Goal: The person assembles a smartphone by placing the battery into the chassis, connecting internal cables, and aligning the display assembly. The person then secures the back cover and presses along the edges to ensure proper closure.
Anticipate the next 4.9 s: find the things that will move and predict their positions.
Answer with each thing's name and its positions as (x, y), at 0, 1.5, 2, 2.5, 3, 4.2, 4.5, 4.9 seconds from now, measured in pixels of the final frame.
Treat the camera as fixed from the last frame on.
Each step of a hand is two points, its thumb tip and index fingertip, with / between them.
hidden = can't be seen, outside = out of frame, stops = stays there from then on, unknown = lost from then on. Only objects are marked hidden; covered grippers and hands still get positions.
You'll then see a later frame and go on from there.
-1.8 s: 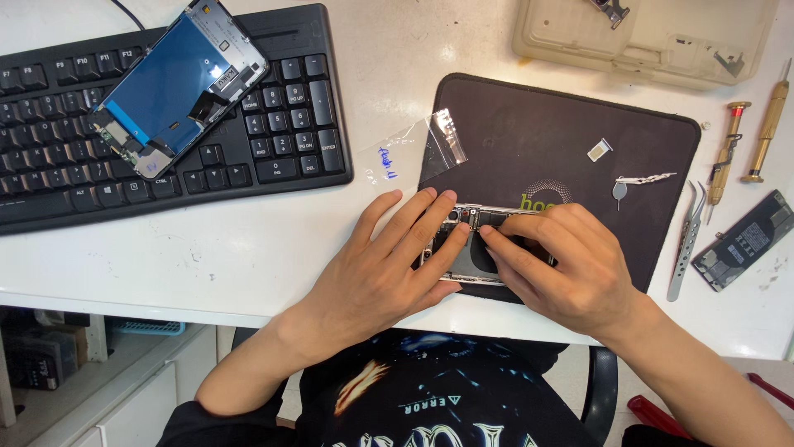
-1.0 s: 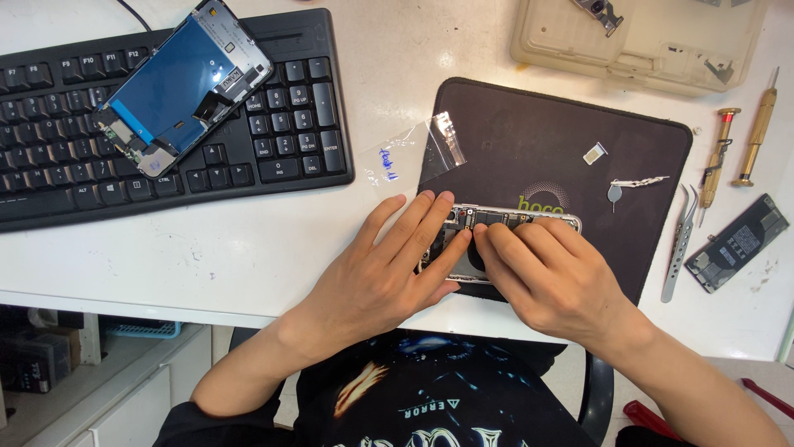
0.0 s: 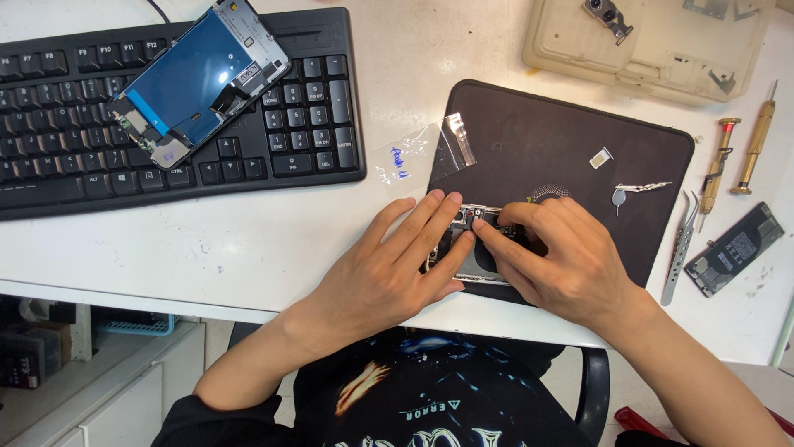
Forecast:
small dual camera module: (607, 17) (607, 17) (607, 17) (599, 52) (554, 174) (457, 209) stops
open white phone chassis: (495, 246) (511, 256) (510, 268) (510, 268) (510, 268) (505, 235) stops
left hand: (461, 291)/(468, 233) (462, 305)/(488, 226) (576, 58)/(607, 8) (578, 67)/(589, 42) (529, 191)/(545, 187) (435, 254)/(422, 230) (435, 253)/(422, 227) (437, 254)/(415, 228)
right hand: (494, 254)/(476, 227) (690, 182)/(694, 161) (734, 119)/(736, 105) (699, 154)/(699, 136) (596, 188)/(582, 173) (493, 221)/(480, 203) (499, 226)/(483, 204) (497, 227)/(483, 204)

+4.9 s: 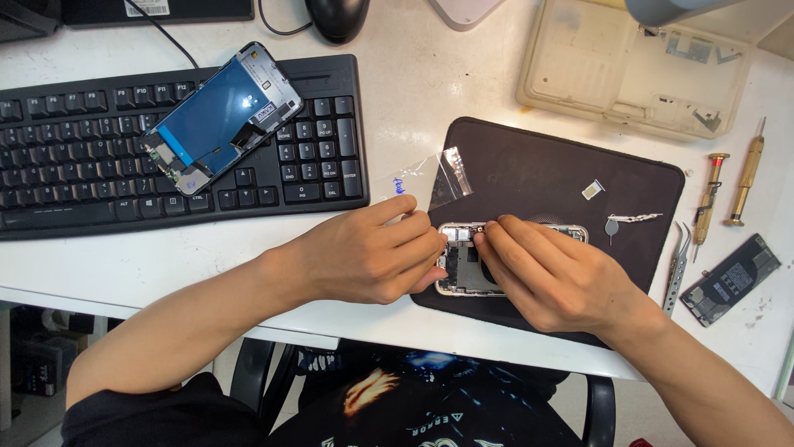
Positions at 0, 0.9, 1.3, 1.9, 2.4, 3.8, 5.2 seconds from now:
left hand: (443, 275)/(422, 249) (444, 267)/(453, 235) (451, 282)/(459, 238) (449, 283)/(456, 241) (448, 279)/(454, 240) (452, 274)/(466, 239) (484, 309)/(519, 248)
right hand: (499, 251)/(486, 228) (481, 267)/(466, 244) (509, 267)/(492, 247) (499, 266)/(483, 247) (501, 263)/(488, 247) (608, 238)/(599, 207) (565, 265)/(565, 243)

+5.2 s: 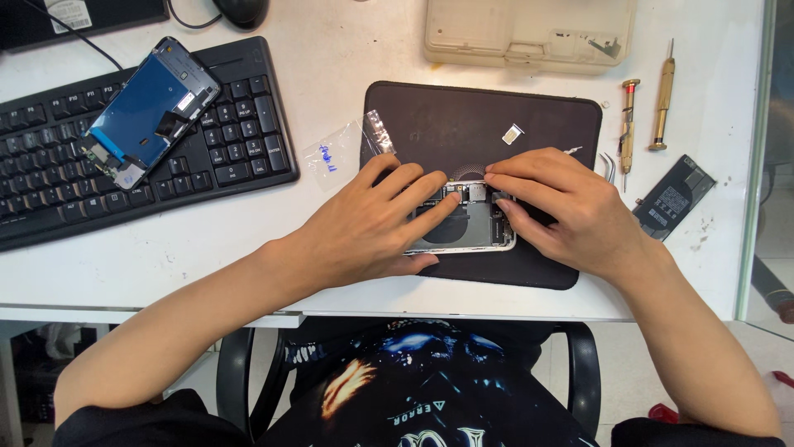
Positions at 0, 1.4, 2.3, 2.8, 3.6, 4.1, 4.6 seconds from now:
left hand: (433, 263)/(451, 196) (442, 267)/(456, 197) (440, 258)/(454, 191) (438, 261)/(441, 196) (440, 266)/(456, 191) (438, 268)/(461, 192) (435, 266)/(458, 176)
right hand: (500, 205)/(490, 181) (492, 215)/(483, 192) (483, 219)/(480, 192) (484, 221)/(478, 190) (481, 220)/(479, 189) (479, 220)/(477, 189) (479, 223)/(468, 203)

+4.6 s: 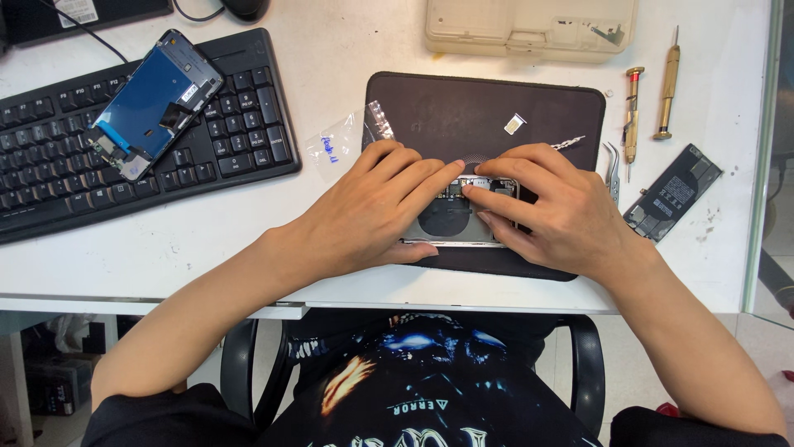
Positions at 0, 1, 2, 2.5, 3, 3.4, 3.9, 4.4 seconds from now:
black phone battery: (672, 194) (672, 194) (658, 190) (706, 219) (520, 379) (474, 294) (455, 231) (445, 220)
left hand: (434, 257)/(455, 166) (238, 185)/(192, 128) (190, 173)/(119, 102) (321, 242)/(297, 176) (513, 385)/(544, 344) (467, 295)/(456, 255) (379, 260)/(328, 194) (407, 249)/(418, 229)
right hand: (479, 214)/(467, 193) (532, 201)/(530, 155) (621, 237)/(701, 141) (687, 212)/(723, 195) (565, 414)/(556, 390) (498, 337)/(513, 308) (511, 257)/(483, 241) (496, 237)/(470, 228)

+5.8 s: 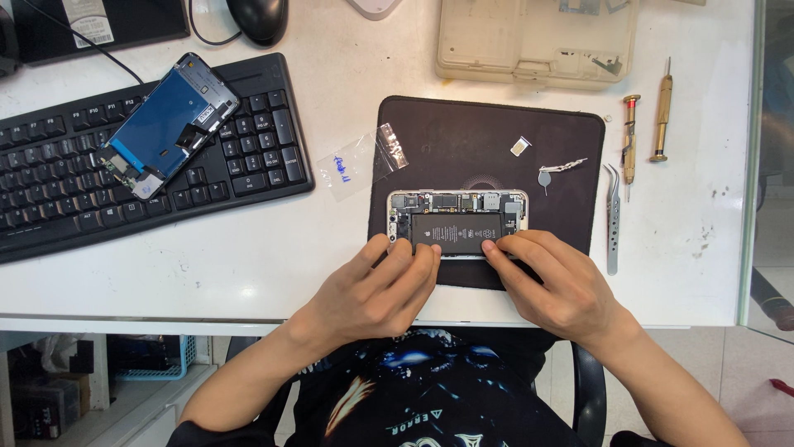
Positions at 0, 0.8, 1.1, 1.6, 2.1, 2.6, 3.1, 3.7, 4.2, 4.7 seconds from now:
phone display assembly with blue backing: (167, 125) (167, 125) (167, 125) (167, 125) (171, 137) (171, 140) (481, 175) (482, 196) (475, 209) (472, 204)
left hand: (427, 266)/(429, 248) (423, 270)/(430, 252) (421, 272)/(430, 253) (409, 264)/(403, 238) (201, 179)/(144, 100) (202, 183)/(116, 41) (444, 204)/(505, 163) (431, 215)/(431, 195) (414, 221)/(414, 219) (427, 214)/(418, 211)
right hand: (504, 263)/(488, 244) (484, 239)/(474, 213) (486, 237)/(473, 213) (484, 238)/(474, 213) (516, 246)/(505, 228) (546, 221)/(540, 206) (524, 185)/(527, 157) (513, 233)/(512, 205) (493, 247)/(477, 231) (486, 245)/(469, 230)

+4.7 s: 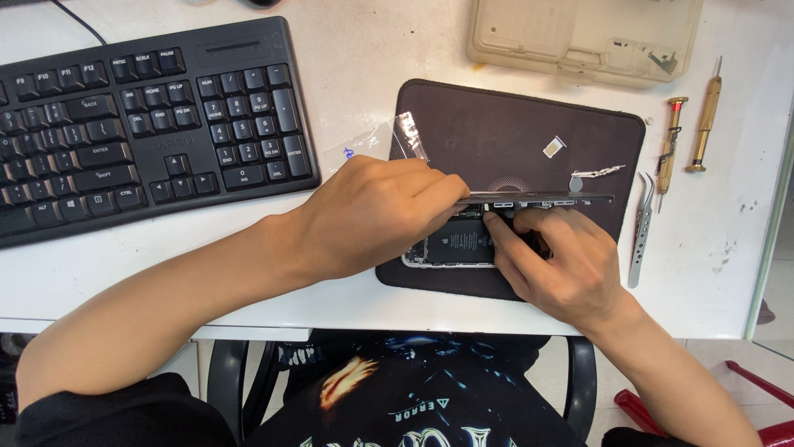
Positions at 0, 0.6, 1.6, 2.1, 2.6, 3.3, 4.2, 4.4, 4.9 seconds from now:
phone display assembly with blue backing: (511, 200) (510, 192) (502, 197) (498, 190) (496, 190) (492, 191) (490, 198) stops
left hand: (455, 205)/(444, 201) (459, 209)/(443, 197) (457, 205)/(435, 200) (457, 202)/(432, 199) stops

